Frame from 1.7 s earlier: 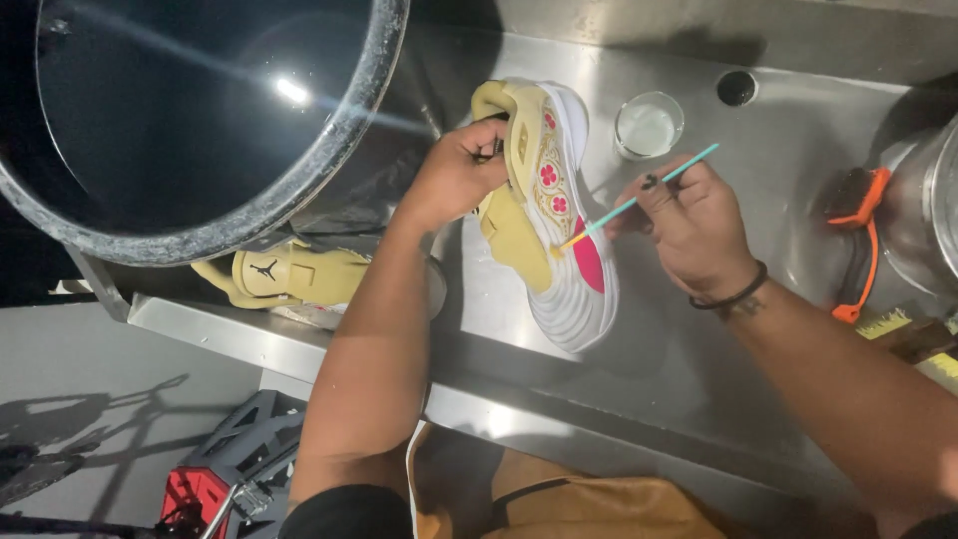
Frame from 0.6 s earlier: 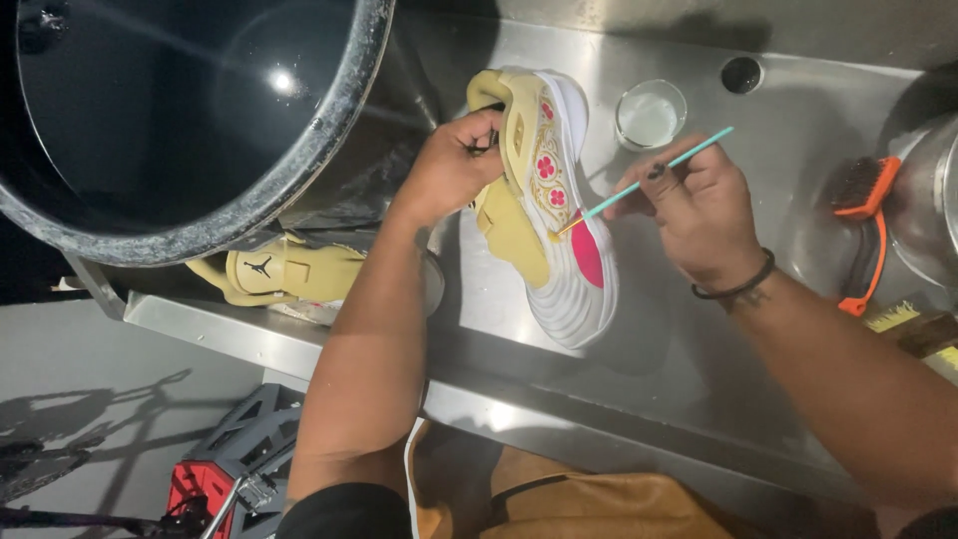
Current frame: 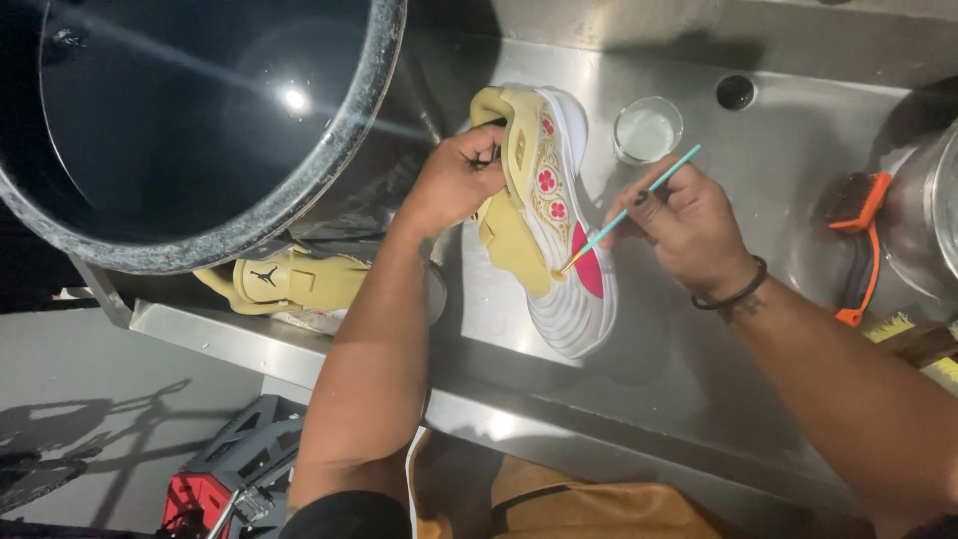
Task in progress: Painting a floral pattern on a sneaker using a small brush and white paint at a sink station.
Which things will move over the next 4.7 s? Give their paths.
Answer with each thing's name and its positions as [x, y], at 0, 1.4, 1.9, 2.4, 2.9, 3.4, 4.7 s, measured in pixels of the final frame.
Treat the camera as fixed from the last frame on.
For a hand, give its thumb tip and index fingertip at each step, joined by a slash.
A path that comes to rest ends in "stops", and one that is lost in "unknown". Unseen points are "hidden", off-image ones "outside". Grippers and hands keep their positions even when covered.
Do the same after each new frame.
small teal paintbrush: [627, 211] [618, 199] [603, 200] [578, 183] [577, 179] [576, 195] [738, 91]
left hand: [521, 163]/[523, 150] [518, 168]/[499, 132] [521, 165]/[506, 126] [523, 161]/[502, 124] [524, 165]/[502, 122] [526, 165]/[504, 123] [523, 162]/[509, 146]
right hand: [629, 187]/[627, 196] [620, 177]/[617, 187] [593, 186]/[590, 203] [563, 166]/[560, 178] [565, 159]/[560, 172] [571, 165]/[563, 184] [738, 87]/[745, 84]

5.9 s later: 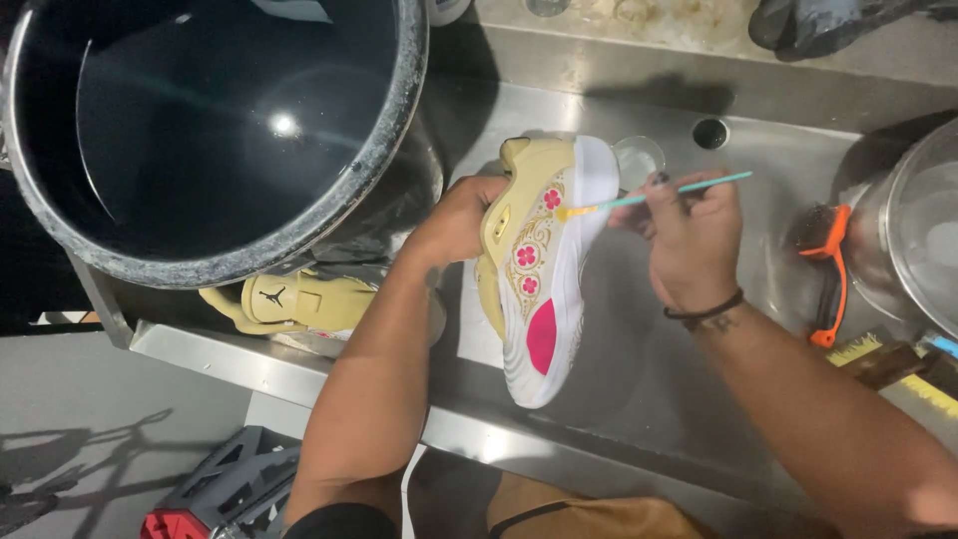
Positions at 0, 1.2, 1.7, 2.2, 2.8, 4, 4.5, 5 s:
small teal paintbrush: [654, 195] [617, 247] [615, 247] [623, 237] [613, 248] [667, 189] [714, 144] [763, 141]
left hand: [521, 234]/[527, 220] [527, 233]/[521, 228] [526, 230]/[525, 227] [527, 235]/[531, 226] [528, 237]/[528, 229] [527, 238]/[527, 228] [518, 242]/[522, 242] [525, 241]/[530, 240]
right hand: [655, 173]/[675, 182] [602, 236]/[621, 233] [604, 235]/[621, 236] [599, 225]/[622, 223] [597, 240]/[617, 237] [644, 171]/[677, 177] [708, 128]/[732, 134] [760, 120]/[782, 131]

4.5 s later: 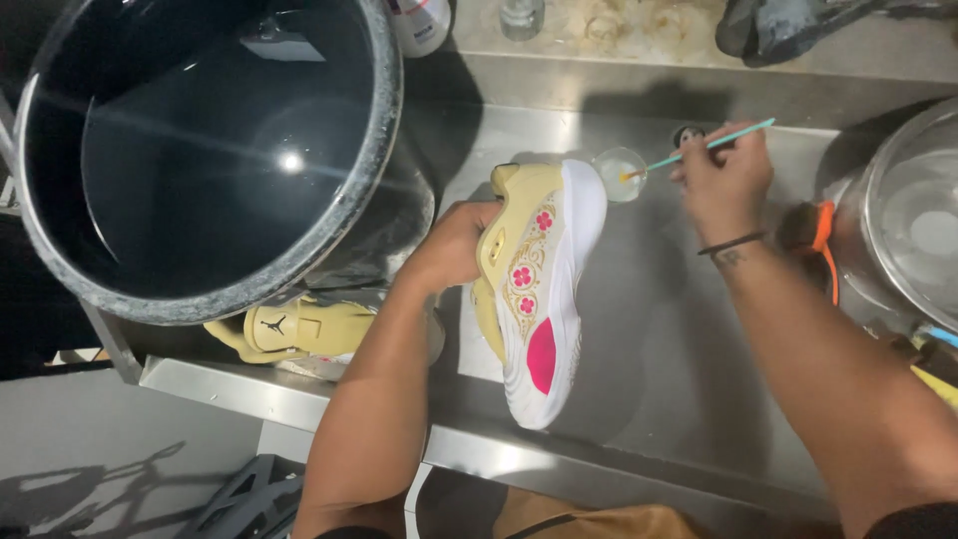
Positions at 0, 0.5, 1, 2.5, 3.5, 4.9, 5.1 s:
small teal paintbrush: [698, 148] [742, 144] [654, 176] [670, 160] [636, 196] [603, 237] [584, 262]
left hand: [512, 255]/[516, 254] [519, 254]/[524, 252] [523, 253]/[523, 246] stops
right hand: [690, 133]/[714, 138] [738, 124]/[760, 133] [651, 151]/[665, 159] [668, 134]/[681, 150] [631, 179]/[647, 184] [593, 222]/[606, 231] [568, 251]/[581, 261]

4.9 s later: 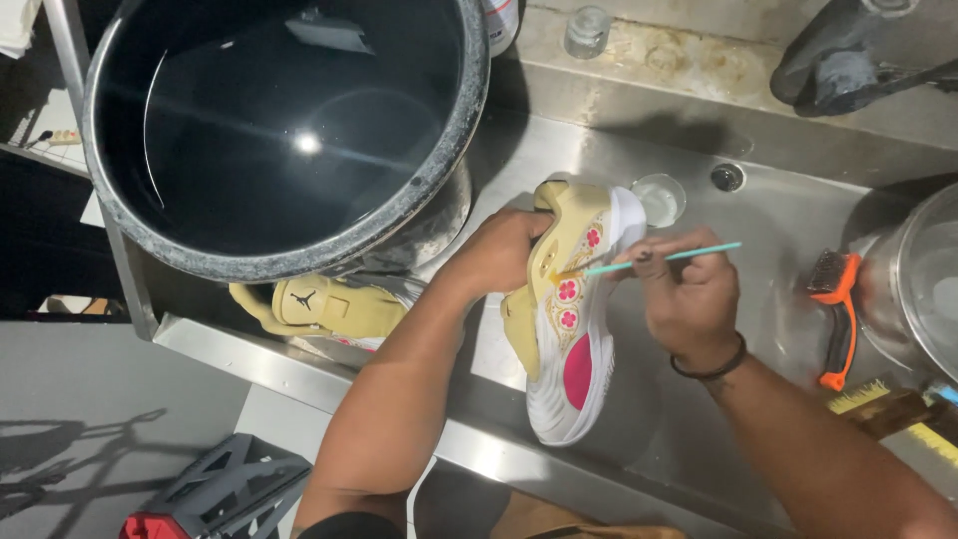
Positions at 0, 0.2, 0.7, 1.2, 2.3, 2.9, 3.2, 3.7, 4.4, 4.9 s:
yellow and white floral sneaker: [569, 308] [569, 308] [561, 313] [531, 318] [566, 304] [566, 309] stops
small teal paintbrush: [647, 260] [625, 283] [610, 301] [613, 294] [789, 211] [741, 223] [709, 229] [696, 231] [674, 244] [680, 242]
left hand: [565, 265]/[560, 254] [565, 264]/[560, 255] [562, 263]/[558, 252] [532, 259]/[514, 252] [545, 258]/[531, 260] [545, 265]/[529, 264] [563, 267]/[550, 265] [564, 262]/[549, 266] stops
right hand: [639, 245]/[650, 255] [610, 270]/[621, 281] [600, 289]/[598, 298] [610, 276]/[591, 287] [796, 203]/[789, 206] [750, 218]/[742, 221] [718, 222]/[718, 227] [707, 220]/[704, 232] [680, 234]/[680, 247] [687, 231]/[685, 247]

